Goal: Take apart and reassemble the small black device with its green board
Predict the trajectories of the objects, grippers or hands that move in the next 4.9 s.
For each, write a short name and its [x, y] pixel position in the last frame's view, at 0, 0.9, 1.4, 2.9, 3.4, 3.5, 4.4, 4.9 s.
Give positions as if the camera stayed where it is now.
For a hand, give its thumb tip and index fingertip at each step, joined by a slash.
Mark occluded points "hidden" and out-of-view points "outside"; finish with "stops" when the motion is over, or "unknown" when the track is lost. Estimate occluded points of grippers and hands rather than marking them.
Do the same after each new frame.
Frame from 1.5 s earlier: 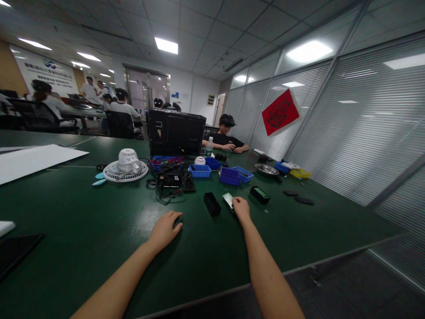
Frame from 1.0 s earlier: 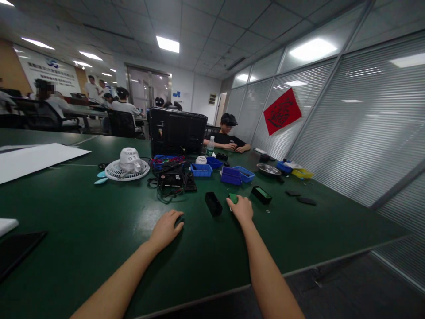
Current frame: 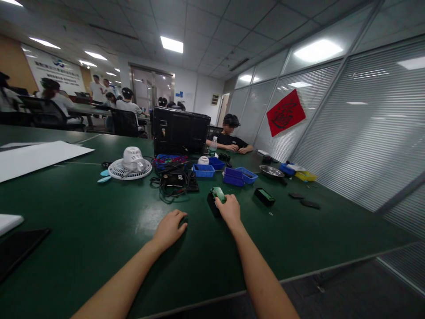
small black plastic case: [213, 204] [213, 204] [213, 204] [183, 208] [181, 210] [176, 209] [109, 204] [131, 205]
green circuit board: [218, 195] [217, 197] [216, 200] [183, 207] [180, 209] [175, 207] [109, 202] [131, 204]
left hand: [185, 224]/[188, 216] [185, 224]/[188, 216] [185, 224]/[188, 217] [182, 217]/[180, 205] [178, 217]/[175, 210] [174, 215]/[170, 209] [113, 199]/[92, 203] [135, 209]/[120, 203]
right hand: [218, 198]/[222, 199] [216, 200]/[221, 202] [213, 202]/[221, 203] [198, 209]/[195, 203] [193, 208]/[188, 206] [194, 208]/[189, 205] [195, 210]/[190, 208] [195, 211]/[189, 210]

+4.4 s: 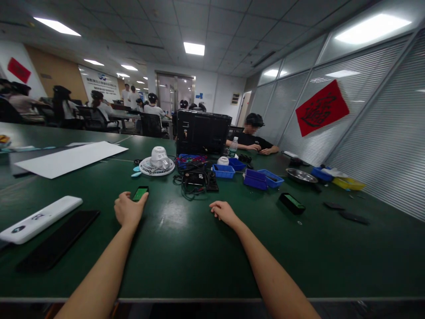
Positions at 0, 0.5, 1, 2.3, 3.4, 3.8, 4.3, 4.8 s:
small black plastic case: [140, 196] [157, 199] [199, 210] [235, 204] [255, 204] [258, 203] [264, 184] [243, 198]
green circuit board: [140, 194] [157, 198] [200, 210] [236, 200] hidden hidden [259, 205] [259, 205]
left hand: [144, 192]/[128, 194] [160, 203]/[149, 196] [206, 220]/[196, 203] [208, 212]/[207, 203] stops
right hand: [215, 210]/[209, 207] [214, 211]/[208, 208] [214, 209]/[209, 208] [233, 203]/[237, 198] [257, 200]/[257, 201] [256, 206]/[264, 207] [259, 189]/[268, 184] [245, 204]/[245, 192]

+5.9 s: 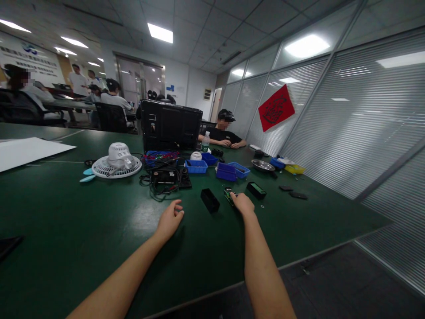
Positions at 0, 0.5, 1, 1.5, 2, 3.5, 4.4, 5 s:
small black plastic case: [210, 200] [210, 200] [210, 200] [210, 200] [210, 200] [208, 199] [185, 204] [188, 204]
green circuit board: [230, 195] [222, 197] [229, 194] [225, 195] [224, 186] [208, 196] [186, 204] [187, 202]
right hand: [232, 193]/[236, 200] [227, 192]/[231, 195] [229, 199]/[234, 193] [224, 197]/[231, 197] [222, 186]/[227, 185] [207, 196]/[212, 192] [190, 204]/[191, 193] [188, 209]/[191, 190]

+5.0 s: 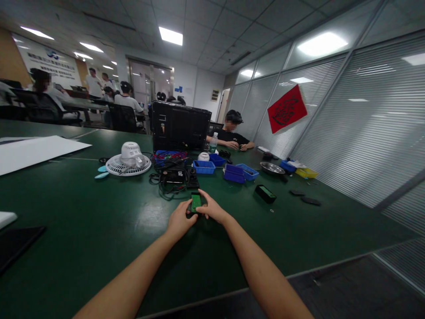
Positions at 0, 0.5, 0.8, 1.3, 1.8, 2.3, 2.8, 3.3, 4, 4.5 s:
small black plastic case: [195, 204] [193, 208] [187, 207] [159, 209] [94, 206] [86, 207] [132, 208] [187, 205] [216, 198] [226, 200]
green circuit board: [196, 202] [193, 207] [187, 206] [159, 208] [95, 204] [87, 206] [133, 207] [187, 204] [218, 196] hidden
left hand: [195, 215]/[193, 200] [195, 218]/[192, 200] [188, 217]/[177, 195] [161, 218]/[146, 203] [105, 211]/[74, 208] [96, 207]/[65, 203] [134, 214]/[124, 204] [190, 212]/[182, 200] [197, 228]/[199, 217] [197, 229]/[199, 217]
right hand: [196, 209]/[199, 190] [204, 197]/[203, 192] [207, 198]/[207, 195] [208, 199]/[206, 197] [208, 199]/[206, 198] [210, 198]/[208, 196] [210, 194]/[211, 202] [199, 201]/[196, 199] [217, 199]/[221, 193] [230, 196]/[230, 200]

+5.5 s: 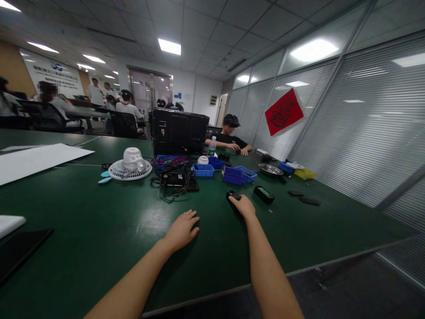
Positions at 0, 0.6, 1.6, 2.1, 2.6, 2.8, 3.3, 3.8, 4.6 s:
small black plastic case: [233, 198] [241, 183] [216, 196] [218, 203] stops
right hand: [231, 196]/[237, 199] [237, 188]/[246, 182] [209, 204]/[210, 200] [232, 203]/[238, 198] [240, 199]/[242, 199] [241, 198]/[243, 199] [236, 199]/[238, 199] [242, 194]/[241, 202] [237, 200]/[244, 201]

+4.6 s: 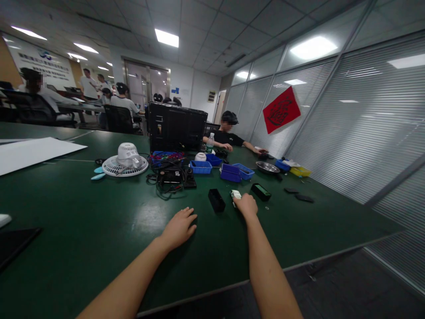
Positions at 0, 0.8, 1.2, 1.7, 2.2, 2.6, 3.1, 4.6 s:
small black plastic case: [216, 199] [216, 199] [216, 199] [216, 199] [216, 199] [215, 199] [208, 202] [184, 209]
green circuit board: [236, 197] [218, 191] [218, 193] [217, 194] [217, 194] [216, 196] [209, 200] [185, 208]
left hand: [195, 227]/[198, 216] [195, 227]/[198, 216] [194, 227]/[197, 217] [194, 227]/[198, 216] [194, 227]/[198, 217] [194, 227]/[198, 217] [195, 225]/[196, 209] [185, 215]/[186, 202]
right hand: [235, 198]/[242, 198] [218, 194]/[223, 195] [218, 196]/[223, 195] [216, 197]/[222, 196] [216, 197]/[222, 197] [214, 197]/[221, 197] [211, 200]/[211, 199] [209, 203]/[206, 200]

